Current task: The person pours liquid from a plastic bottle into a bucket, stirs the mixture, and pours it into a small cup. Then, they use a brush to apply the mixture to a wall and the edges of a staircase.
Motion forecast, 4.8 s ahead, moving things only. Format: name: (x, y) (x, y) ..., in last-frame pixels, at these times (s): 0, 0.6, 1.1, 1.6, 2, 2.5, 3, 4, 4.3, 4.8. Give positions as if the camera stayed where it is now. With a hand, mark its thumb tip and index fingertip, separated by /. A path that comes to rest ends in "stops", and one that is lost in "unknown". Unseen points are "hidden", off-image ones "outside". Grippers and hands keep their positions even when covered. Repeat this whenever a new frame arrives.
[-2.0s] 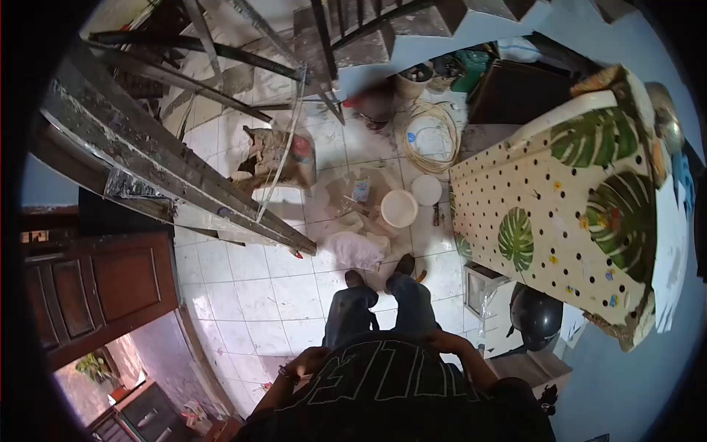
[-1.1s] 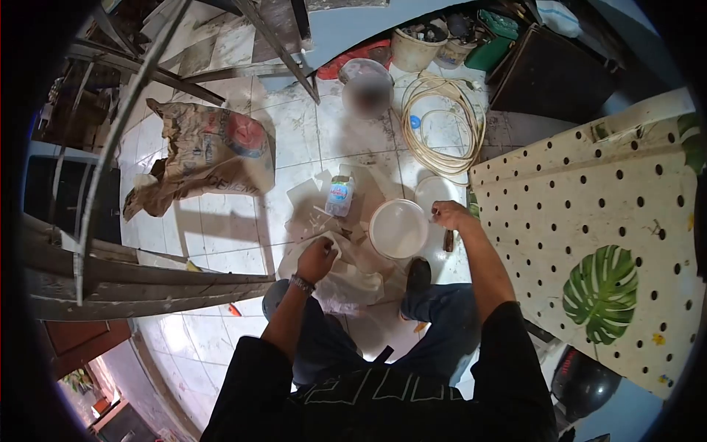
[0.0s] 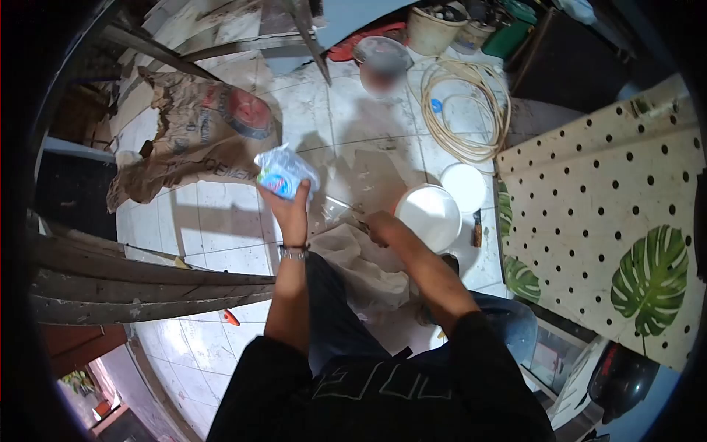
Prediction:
cut plastic bottle cup with blue label: (286, 173) (266, 210) (330, 174) (334, 185) (268, 241) (244, 353) (197, 300) (233, 305) (240, 306) (234, 311)
thin stirring stick: (344, 206) (335, 182) (417, 220) (421, 215) (418, 229) hidden hidden hidden hidden (415, 226)
left hand: (309, 181)/(268, 170) (288, 218)/(243, 215) (321, 190)/(324, 174) (305, 201)/(323, 176) (239, 277)/(254, 239) (220, 402)/(221, 348) (189, 337)/(200, 273) (216, 332)/(241, 272) (220, 332)/(246, 272) (214, 335)/(241, 275)
right hand: (374, 234)/(374, 234) (343, 199)/(346, 193) (432, 221)/(432, 219) (429, 216)/(432, 216) (427, 225)/(427, 225) (421, 205)/(421, 205) (426, 222)/(426, 222) (431, 219)/(430, 219) (428, 215)/(429, 216) (422, 217)/(422, 218)

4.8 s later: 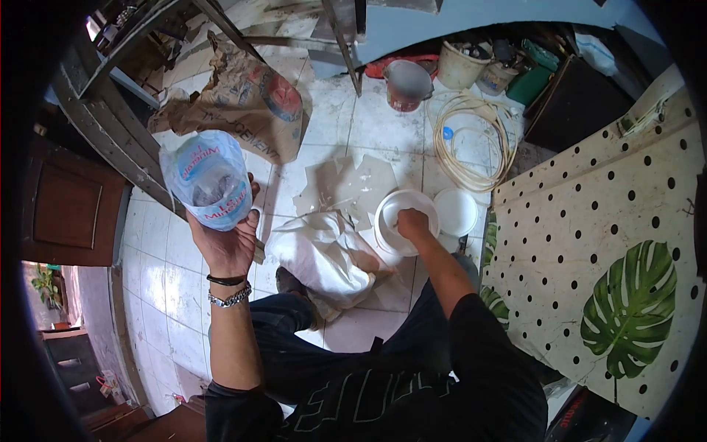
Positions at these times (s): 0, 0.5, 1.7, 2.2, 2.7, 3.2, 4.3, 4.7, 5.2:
thin stirring stick: (394, 225) hidden (402, 212) (399, 214) (397, 216) (394, 217) hidden hidden hidden

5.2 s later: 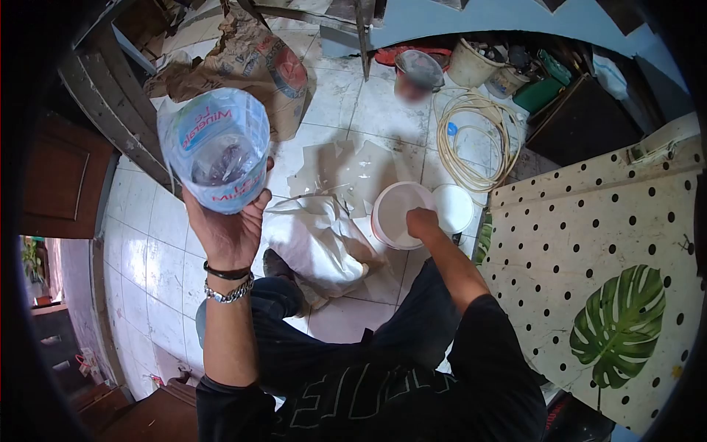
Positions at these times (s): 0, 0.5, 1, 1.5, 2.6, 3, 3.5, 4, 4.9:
cut plastic bottle cup with blue label: (217, 149) (233, 129) (223, 128) (240, 118) (244, 123) (243, 127) hidden hidden (243, 127)
thin stirring stick: hidden (426, 219) (434, 213) (438, 221) (447, 216) (448, 216) (438, 222) (447, 222) (444, 221)
left hand: (183, 174)/(234, 141) (178, 160)/(225, 129) (168, 161)/(216, 129) (180, 149)/(230, 119) (182, 153)/(233, 124) (183, 158)/(232, 129) unknown
right hand: (413, 221)/(414, 222) (436, 217)/(442, 216) (453, 210)/(458, 207) (460, 215)/(461, 214) (466, 210)/(469, 214) (466, 210)/(471, 213) (462, 223)/(461, 221) (471, 221)/(470, 219) (466, 221)/(466, 219)

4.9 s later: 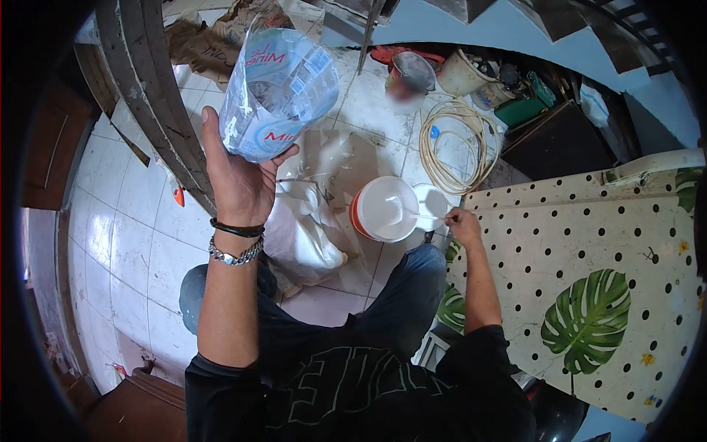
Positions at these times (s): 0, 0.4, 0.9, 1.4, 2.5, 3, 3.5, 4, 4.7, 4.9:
cut plastic bottle cup with blue label: (277, 94) (283, 96) (286, 92) hidden (242, 92) (218, 105) (208, 152) (286, 78) (318, 111) (326, 119)
orange and white paint bucket: (386, 209) (386, 209) (386, 209) (386, 209) (386, 209) (386, 209) (386, 209) (386, 209) (409, 200) (411, 199)
thin stirring stick: (428, 217) (419, 217) (432, 218) (415, 215) (435, 214) (392, 174) (338, 169) stops
right hand: (446, 219)/(447, 217) (440, 220)/(439, 217) (452, 221)/(450, 217) (433, 215)/(438, 217) (453, 223)/(455, 222) (415, 182)/(417, 181) (374, 155)/(375, 155) (365, 225)/(356, 227) (407, 222)/(407, 223) (403, 220)/(411, 224)

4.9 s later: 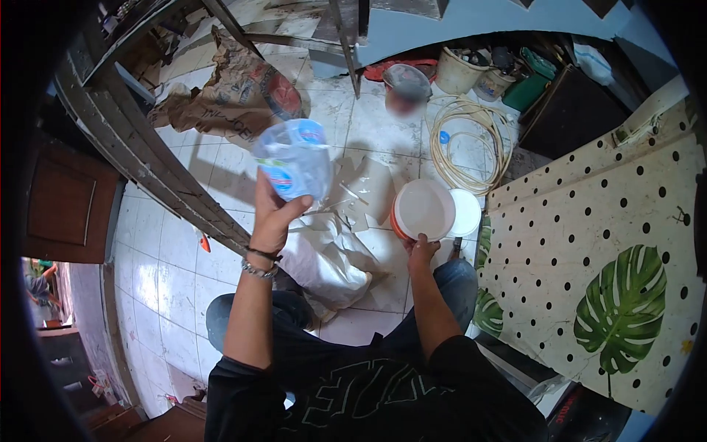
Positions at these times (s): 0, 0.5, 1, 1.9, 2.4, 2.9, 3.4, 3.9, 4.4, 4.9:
cut plastic bottle cup with blue label: (295, 161) (330, 217) (360, 198) (431, 157) (405, 167) (372, 178) (367, 179) (373, 178) stops
orange and white paint bucket: (423, 211) (422, 212) (422, 212) (419, 207) (381, 192) (321, 170) (320, 170) (323, 172) (335, 170) (341, 169)
left hand: (308, 198)/(286, 156) (345, 237)/(324, 211) (367, 211)/(344, 188) (406, 222)/(395, 217) (360, 199)/(352, 197) (299, 167)/(293, 164) (298, 164)/(293, 159) (305, 163)/(297, 162) (327, 159)/(316, 157) (339, 159)/(326, 155)
right hand: (420, 233)/(431, 235) (413, 235)/(417, 237) (377, 209)/(382, 199) (444, 156)/(448, 152) (418, 165)/(420, 162) (384, 171)/(386, 171) (378, 164)/(385, 167) (331, 197)/(333, 190) (339, 203)/(335, 192) (340, 203)/(337, 191)

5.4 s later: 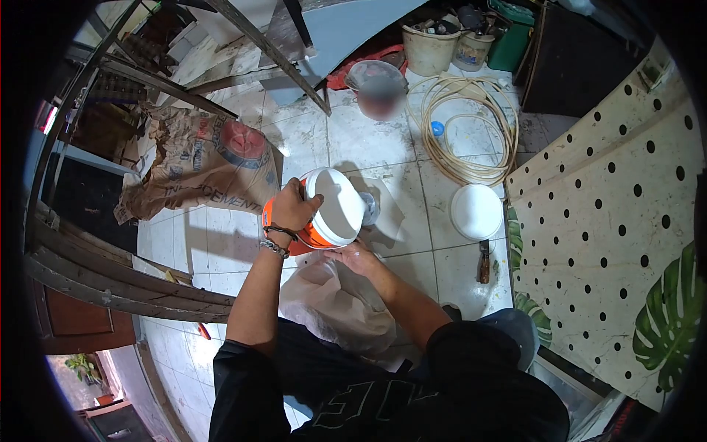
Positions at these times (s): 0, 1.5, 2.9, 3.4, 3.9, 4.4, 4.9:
orange and white paint bucket: (324, 210) (318, 210) (313, 207) (312, 223) (278, 213) (272, 208) (401, 227)
left hand: (320, 200)/(303, 197) (319, 198)/(299, 193) (298, 198)/(282, 199) (288, 211)/(278, 211) (246, 203)/(241, 207) (238, 209)/(230, 215) (368, 234)/(359, 233)
right hand: (335, 246)/(330, 231) (329, 243)/(322, 232) (349, 218)/(344, 206) (343, 206)/(330, 186) (354, 191)/(333, 190) (410, 175)/(379, 152) (479, 212)/(464, 177)

